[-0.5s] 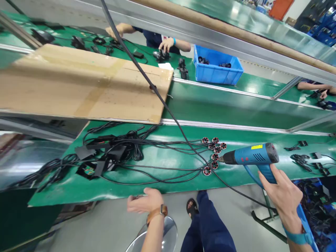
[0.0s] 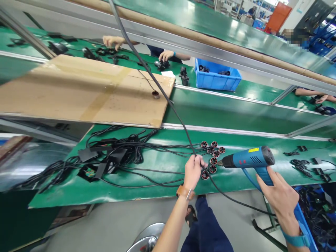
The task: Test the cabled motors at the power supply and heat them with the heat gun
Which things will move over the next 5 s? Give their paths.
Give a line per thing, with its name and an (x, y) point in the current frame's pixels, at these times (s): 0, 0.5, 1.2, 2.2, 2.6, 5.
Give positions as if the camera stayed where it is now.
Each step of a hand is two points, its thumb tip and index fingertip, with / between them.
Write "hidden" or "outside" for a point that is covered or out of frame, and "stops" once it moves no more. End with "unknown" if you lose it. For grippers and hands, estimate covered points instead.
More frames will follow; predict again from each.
blue heat gun: (250, 159) (247, 161) (246, 167) (235, 166) (237, 167) (253, 150)
thick black heat gun power cord: (193, 150) (162, 166) (180, 151) (158, 172) (166, 173) (169, 139)
left hand: (199, 154)/(201, 158) (176, 176)/(175, 181) (151, 179)/(142, 175) (169, 187)/(169, 187) (179, 193)/(180, 195) (139, 194)/(135, 199)
right hand: (261, 173)/(269, 164) (256, 176)/(264, 168) (256, 184)/(265, 176) (244, 181)/(253, 173) (246, 182)/(254, 173) (259, 162)/(270, 159)

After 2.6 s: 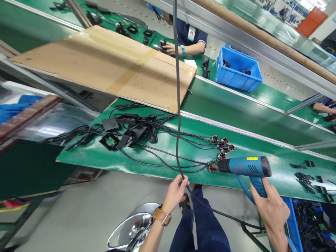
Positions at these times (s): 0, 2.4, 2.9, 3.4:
blue heat gun: (247, 167) (265, 154) (263, 148) (247, 136)
thick black heat gun power cord: (177, 157) (185, 126) stops
left hand: (188, 179)/(187, 181) (149, 172)/(144, 176) unknown
right hand: (255, 183)/(265, 176) (270, 167)/(281, 166) (268, 159)/(278, 158) (252, 145)/(261, 144)

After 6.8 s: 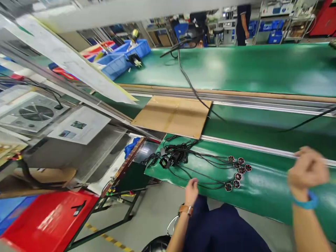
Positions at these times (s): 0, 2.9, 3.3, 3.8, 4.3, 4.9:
small motor with black cable: hidden (89, 177) (95, 175) (101, 174) (100, 174) (109, 174)
left hand: (197, 182)/(199, 180) (74, 217)/(93, 220) (93, 202)/(111, 203) (108, 193)/(123, 195) unknown
right hand: (283, 162)/(278, 159) (106, 174)/(108, 174) (106, 174)/(110, 171) (108, 188)/(115, 192) (104, 188)/(113, 193) (107, 178)/(112, 174)

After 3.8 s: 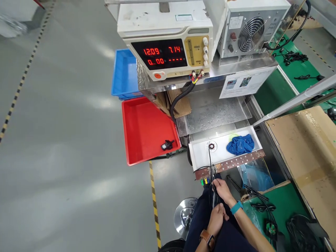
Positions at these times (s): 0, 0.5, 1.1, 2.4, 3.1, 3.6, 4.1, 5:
right hand: (214, 179)/(212, 185) (213, 177)/(211, 185) (206, 149)/(209, 146) (211, 150)/(207, 147) (210, 150)/(207, 146) (208, 150)/(210, 146) (212, 149)/(212, 144) (211, 149)/(212, 145)

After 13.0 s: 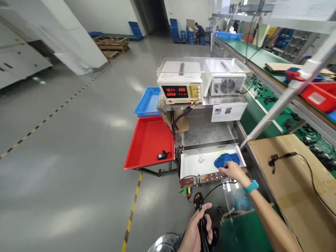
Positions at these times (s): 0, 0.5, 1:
small motor with black cable: (225, 169) (200, 159) (200, 159)
left hand: (203, 206)/(210, 208) (198, 189)/(203, 198) (197, 188)/(202, 198)
right hand: (219, 168)/(223, 171) (201, 163)/(200, 158) (201, 163)/(201, 161)

